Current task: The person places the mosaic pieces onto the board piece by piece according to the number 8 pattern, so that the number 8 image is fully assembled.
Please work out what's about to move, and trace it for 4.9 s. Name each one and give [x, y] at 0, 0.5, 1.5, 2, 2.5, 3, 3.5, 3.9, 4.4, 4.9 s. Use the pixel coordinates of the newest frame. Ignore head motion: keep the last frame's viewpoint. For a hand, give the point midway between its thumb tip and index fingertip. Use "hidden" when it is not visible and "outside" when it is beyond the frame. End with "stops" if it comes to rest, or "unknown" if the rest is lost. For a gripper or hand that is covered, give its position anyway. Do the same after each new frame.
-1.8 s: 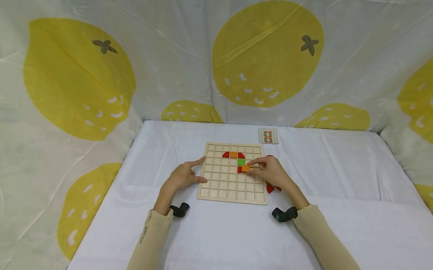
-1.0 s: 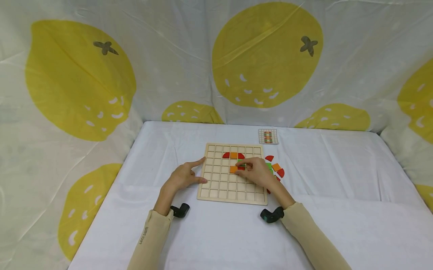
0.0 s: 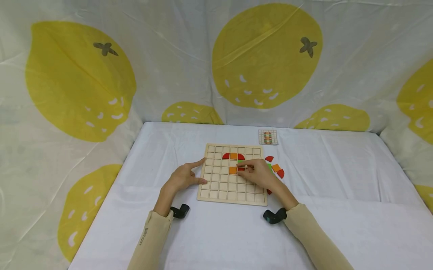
right hand: [233, 170] [255, 169] [267, 168] [267, 167] [268, 168] [267, 167] [267, 166] [267, 166] [266, 166] [262, 165]

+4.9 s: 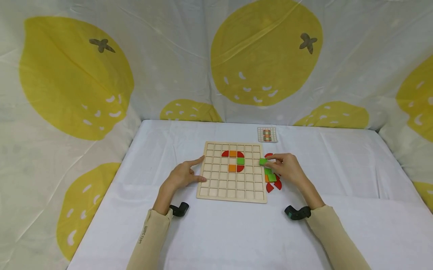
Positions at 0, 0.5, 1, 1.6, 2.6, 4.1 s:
green square tile: [263, 162] [236, 161] [227, 160] stops
right hand: [261, 163] [233, 161] [225, 160] [224, 161] [225, 161] [221, 160]

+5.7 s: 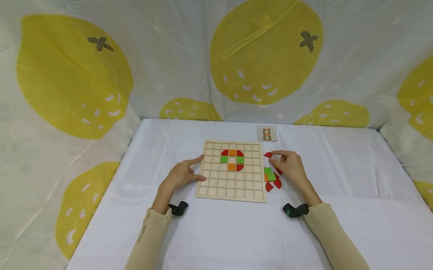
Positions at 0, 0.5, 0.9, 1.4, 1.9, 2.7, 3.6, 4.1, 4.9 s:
red quarter-circle tile: [268, 154] [269, 155] [268, 158] [268, 158] [269, 159] [268, 160] [266, 158] [268, 158] [243, 162]
right hand: [266, 157] [266, 156] [265, 158] [263, 159] [263, 159] [266, 160] [262, 159] [265, 159] [239, 164]

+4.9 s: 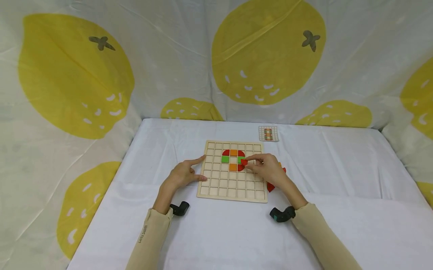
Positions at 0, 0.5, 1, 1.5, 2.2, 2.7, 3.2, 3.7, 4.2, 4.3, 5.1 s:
red quarter-circle tile: [244, 162] [228, 166] stops
right hand: [241, 164] [223, 168] [222, 167] [222, 167] [223, 167] [247, 162] [268, 163] [275, 165] [276, 167] [276, 168] [280, 170]

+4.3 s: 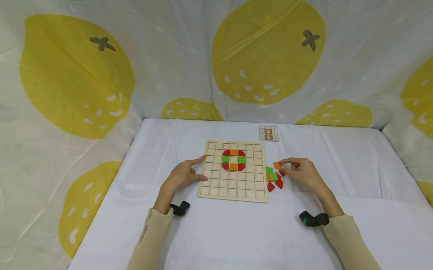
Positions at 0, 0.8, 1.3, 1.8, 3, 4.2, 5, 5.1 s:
red quarter-circle tile: [282, 173] [283, 170] [285, 167] [286, 167] [249, 172] [242, 176] stops
right hand: [277, 167] [280, 170] [282, 169] [281, 169] [243, 175] [238, 178] stops

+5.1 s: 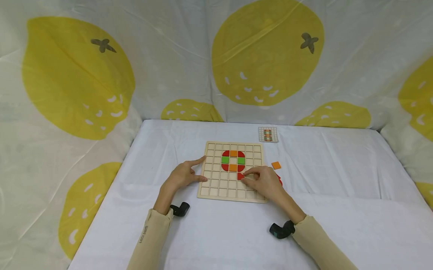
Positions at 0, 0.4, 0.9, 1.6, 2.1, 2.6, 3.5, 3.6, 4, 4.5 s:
green square tile: [273, 178] [273, 178] [273, 178] [273, 178] [273, 177] [271, 174] [242, 183] stops
right hand: [239, 178] [260, 168] [272, 165] [270, 171] [270, 180] [270, 176] [240, 186] stops

